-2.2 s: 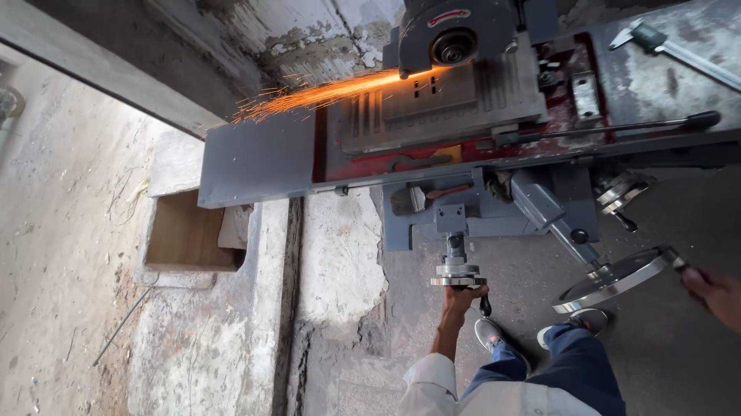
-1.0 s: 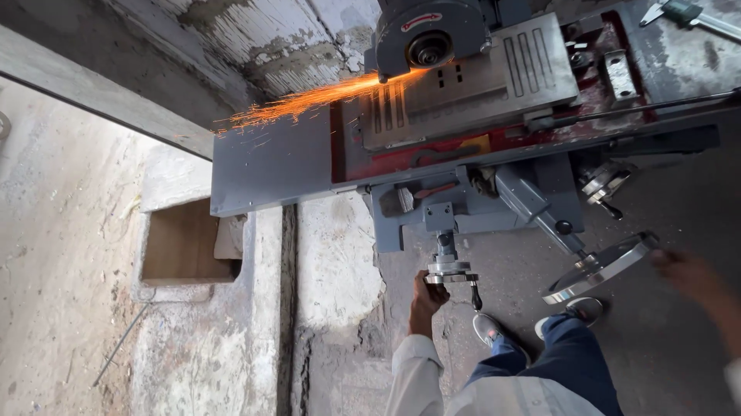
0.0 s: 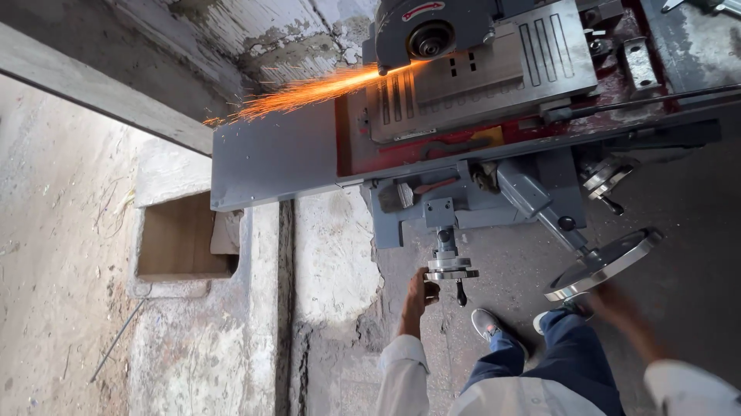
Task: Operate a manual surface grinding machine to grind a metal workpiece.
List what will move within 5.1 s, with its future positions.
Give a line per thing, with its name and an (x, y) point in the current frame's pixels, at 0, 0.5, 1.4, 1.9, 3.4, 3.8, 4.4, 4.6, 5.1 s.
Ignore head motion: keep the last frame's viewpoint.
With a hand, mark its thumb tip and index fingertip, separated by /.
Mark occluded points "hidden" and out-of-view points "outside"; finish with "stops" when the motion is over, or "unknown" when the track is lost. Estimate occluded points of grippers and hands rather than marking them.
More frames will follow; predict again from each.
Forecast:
large chrome handwheel: (603, 265) (600, 270) (595, 263) (596, 262) (588, 259) (588, 260) (595, 257) (589, 258) (589, 258)
left hand: (425, 266)/(431, 277) (426, 271)/(427, 279) (429, 271)/(428, 270) (422, 268)/(440, 274) (445, 269)/(417, 264) (460, 269)/(414, 264) (420, 267)/(415, 261) (407, 264)/(429, 281) (441, 264)/(447, 275)
right hand: (590, 288)/(596, 286) (574, 288)/(579, 293) (637, 253)/(643, 269) (641, 248)/(648, 252) (603, 261)/(610, 263) (556, 306)/(558, 319) (556, 299)/(556, 317) (648, 251)/(646, 264) (642, 261)/(638, 282)

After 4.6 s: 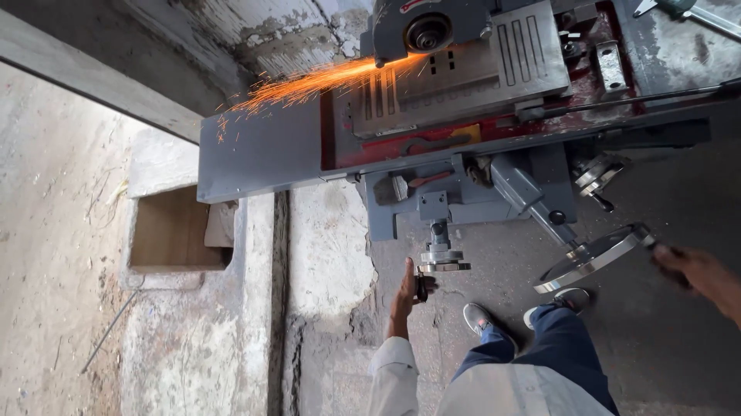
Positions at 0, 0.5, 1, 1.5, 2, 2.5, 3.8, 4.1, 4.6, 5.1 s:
left hand: (408, 259)/(430, 277) (441, 261)/(447, 271) (457, 261)/(453, 272) (438, 257)/(465, 264) (468, 256)/(464, 262) (468, 258)/(465, 261) (474, 262)/(442, 262) (430, 288)/(421, 297) (482, 267)/(483, 272) (478, 272)/(471, 273)
right hand: (650, 254)/(647, 267) (643, 263)/(638, 285) (577, 285)/(582, 296) (570, 290)/(573, 298) (556, 298)/(560, 319) (583, 272)/(590, 272) (565, 294)/(567, 302) (642, 267)/(635, 277) (641, 273)/(629, 280) (651, 260)/(651, 276)

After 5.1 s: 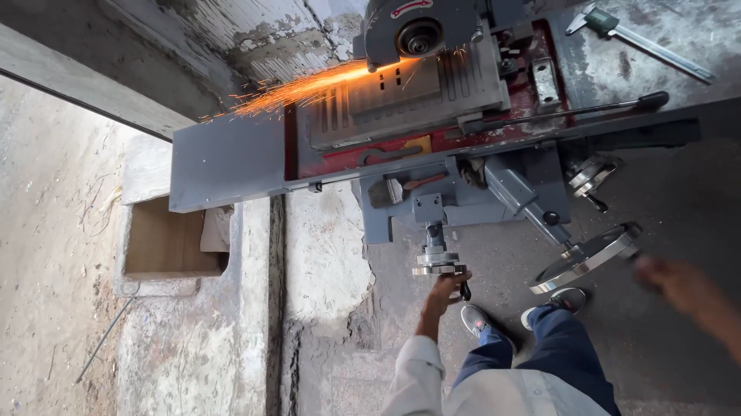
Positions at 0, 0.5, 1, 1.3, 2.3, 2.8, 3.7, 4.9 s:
large chrome handwheel: (586, 258) (590, 262) (585, 266) (587, 261) (601, 265) (601, 260) (601, 268) (593, 264)
left hand: (470, 275)/(464, 276) (464, 277)/(459, 271) (461, 282)/(453, 273) (443, 277)/(422, 268) (424, 270)/(426, 277) (416, 265)/(417, 262) (419, 265)/(438, 273) (416, 268)/(431, 272)
right hand: (640, 261)/(641, 277) (630, 276)/(636, 299) (603, 294)/(599, 314) (636, 269)/(646, 283) (657, 257)/(667, 265) (556, 302)/(563, 327) (601, 280)/(608, 278) (637, 281)/(633, 289)

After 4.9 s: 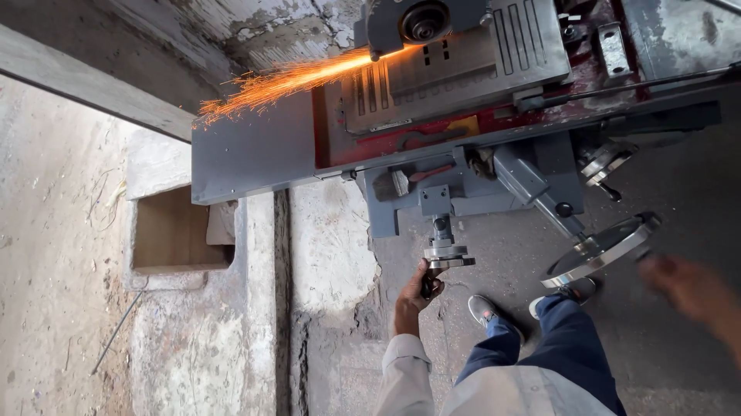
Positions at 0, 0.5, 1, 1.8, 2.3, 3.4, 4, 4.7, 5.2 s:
left hand: (422, 258)/(437, 262) (428, 254)/(444, 261) (442, 254)/(445, 263) (434, 251)/(461, 259) (455, 251)/(460, 257) (461, 252)/(465, 258) (481, 253)/(457, 252) (481, 253)/(455, 250) (481, 250)/(444, 256)
right hand: (645, 266)/(642, 274) (661, 243)/(671, 260) (623, 272)/(629, 286) (586, 268)/(596, 268) (676, 228)/(669, 247) (667, 242)/(669, 258) (672, 231)/(671, 245) (569, 284)/(575, 297) (646, 258)/(639, 267)

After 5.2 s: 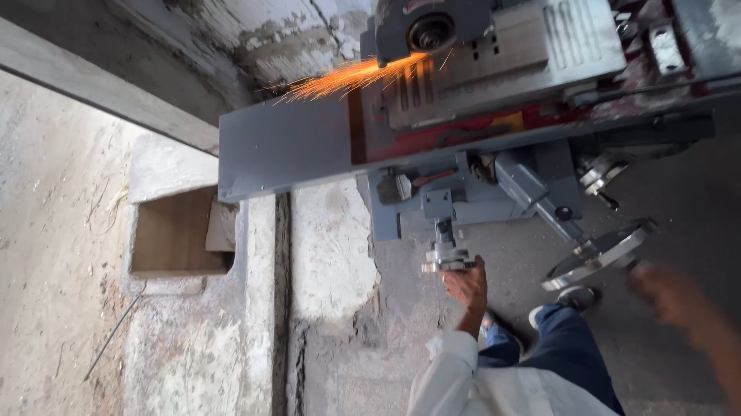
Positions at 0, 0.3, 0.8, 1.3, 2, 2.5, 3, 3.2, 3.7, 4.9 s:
left hand: (479, 262)/(441, 266) (480, 266)/(440, 270) (480, 279)/(472, 268) (473, 276)/(445, 270) (424, 263)/(429, 277) (421, 262)/(429, 265) (425, 263)/(431, 273) (428, 265)/(427, 280) (430, 267)/(427, 278) (431, 268)/(442, 269)
right hand: (638, 273)/(632, 282) (588, 270)/(605, 273) (598, 271)/(604, 276) (558, 302)/(565, 326) (647, 271)/(639, 283) (644, 265)/(639, 281) (563, 301)/(567, 305) (651, 245)/(661, 248) (650, 255)/(657, 256) (662, 249)/(664, 258)

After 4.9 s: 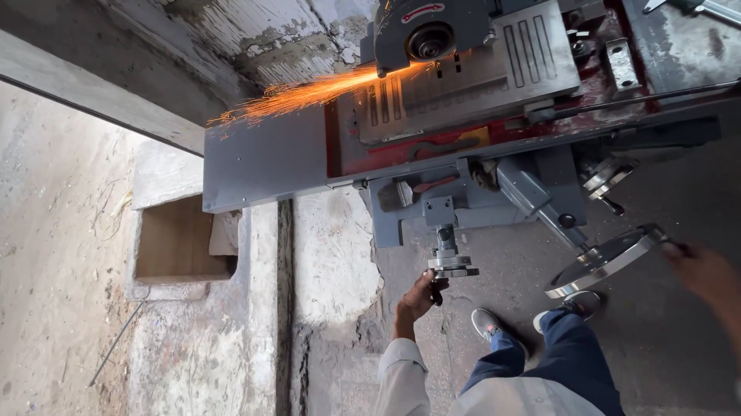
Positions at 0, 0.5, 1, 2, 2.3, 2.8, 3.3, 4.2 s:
left hand: (430, 269)/(442, 270) (447, 270)/(427, 262) (458, 268)/(421, 265) (451, 267)/(455, 278) (433, 266)/(456, 275) (433, 263)/(464, 269) (451, 263)/(456, 264) (469, 264)/(467, 264)
right hand: (663, 249)/(666, 257) (670, 246)/(664, 263) (620, 266)/(629, 264) (566, 302)/(570, 320) (663, 255)/(672, 264) (654, 242)/(659, 254) (656, 244)/(655, 266) (561, 299)/(565, 313)

